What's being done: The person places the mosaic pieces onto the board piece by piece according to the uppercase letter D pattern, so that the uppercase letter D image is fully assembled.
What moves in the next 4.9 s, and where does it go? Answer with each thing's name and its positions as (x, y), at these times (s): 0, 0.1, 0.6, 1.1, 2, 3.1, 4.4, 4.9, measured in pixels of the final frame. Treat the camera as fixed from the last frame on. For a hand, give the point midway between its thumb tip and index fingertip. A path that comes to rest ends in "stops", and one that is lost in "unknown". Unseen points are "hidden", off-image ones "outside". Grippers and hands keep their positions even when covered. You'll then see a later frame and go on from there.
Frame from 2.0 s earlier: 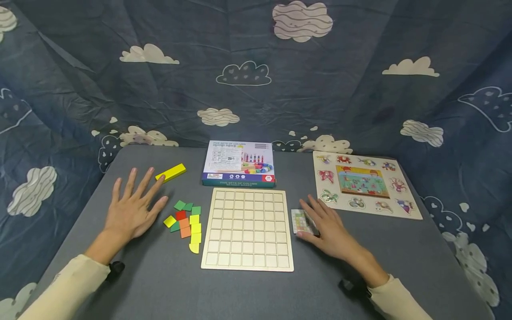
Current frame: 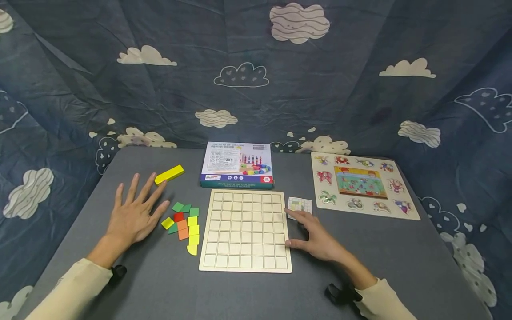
green square tile: (178, 207) (178, 207) (178, 207) (178, 207) (178, 207) (176, 208) (179, 200) (201, 200)
left hand: (175, 191) (176, 192) (179, 195) (184, 199) (185, 205) (184, 208) (186, 202) (207, 201)
right hand: (292, 224) (292, 226) (291, 234) stops

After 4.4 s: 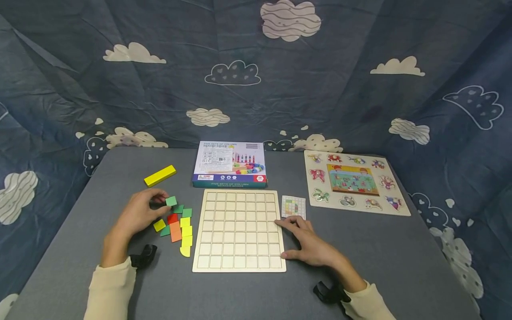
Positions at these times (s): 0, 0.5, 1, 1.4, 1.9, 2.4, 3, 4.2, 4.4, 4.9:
green square tile: (171, 201) (194, 200) (210, 198) (217, 200) (219, 203) stops
left hand: (178, 202) (200, 202) (217, 199) (225, 200) (226, 204) (226, 205) (227, 206) (205, 200) (198, 202) (196, 211)

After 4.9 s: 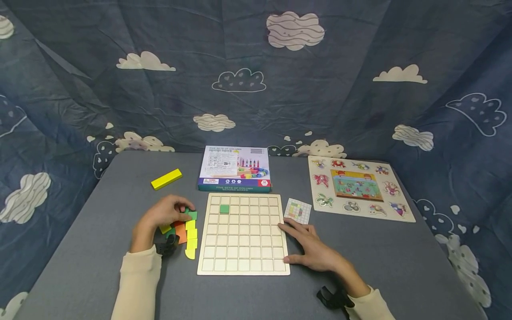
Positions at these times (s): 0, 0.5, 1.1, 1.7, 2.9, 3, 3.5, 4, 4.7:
green square tile: (193, 215) (193, 216) (193, 215) (192, 210) (216, 206) (218, 205) (231, 204) (235, 204) (235, 209)
left hand: (201, 213) (201, 214) (202, 214) (201, 208) (224, 202) (227, 202) (241, 201) (245, 201) (244, 206)

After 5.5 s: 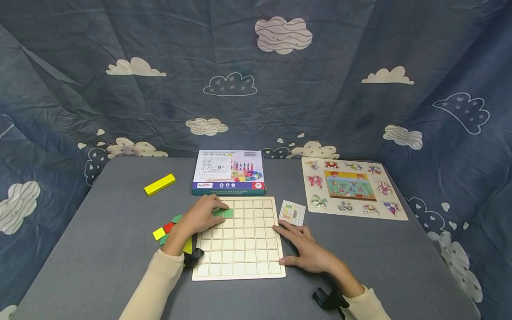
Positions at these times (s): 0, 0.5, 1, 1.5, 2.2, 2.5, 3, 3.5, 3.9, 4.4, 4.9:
yellow square tile: (185, 230) (185, 230) (185, 230) (185, 230) (185, 230) (185, 223) (186, 218) (193, 215) (202, 214) (212, 210) (226, 210)
left hand: (235, 213) (215, 215) (193, 223) (192, 229) (192, 230) (192, 222) (194, 216) (204, 213) (212, 212) (222, 207) (235, 207)

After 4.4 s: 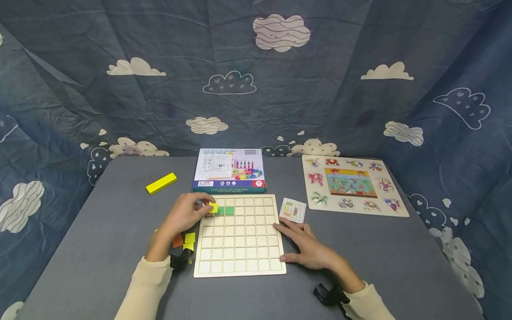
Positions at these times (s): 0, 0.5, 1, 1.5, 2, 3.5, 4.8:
yellow square tile: (213, 208) (227, 208) (234, 208) (238, 208) stops
left hand: (223, 205) (236, 205) (243, 205) (244, 205) (244, 206) (239, 212) (192, 219)

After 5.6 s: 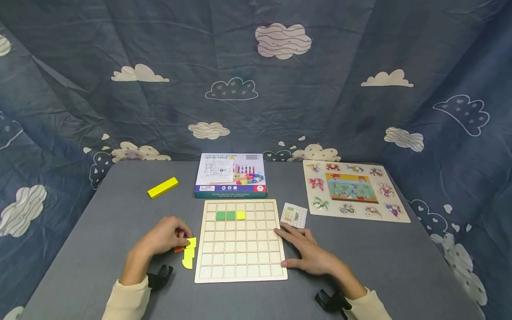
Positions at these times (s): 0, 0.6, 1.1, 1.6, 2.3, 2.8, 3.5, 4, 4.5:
yellow square tile: (191, 243) (192, 243) (192, 243) (191, 242) (193, 233) (201, 228) (215, 218) (217, 220) (219, 222)
left hand: (199, 240) (198, 240) (197, 242) (196, 243) (200, 230) (208, 225) (222, 215) (223, 217) (225, 219)

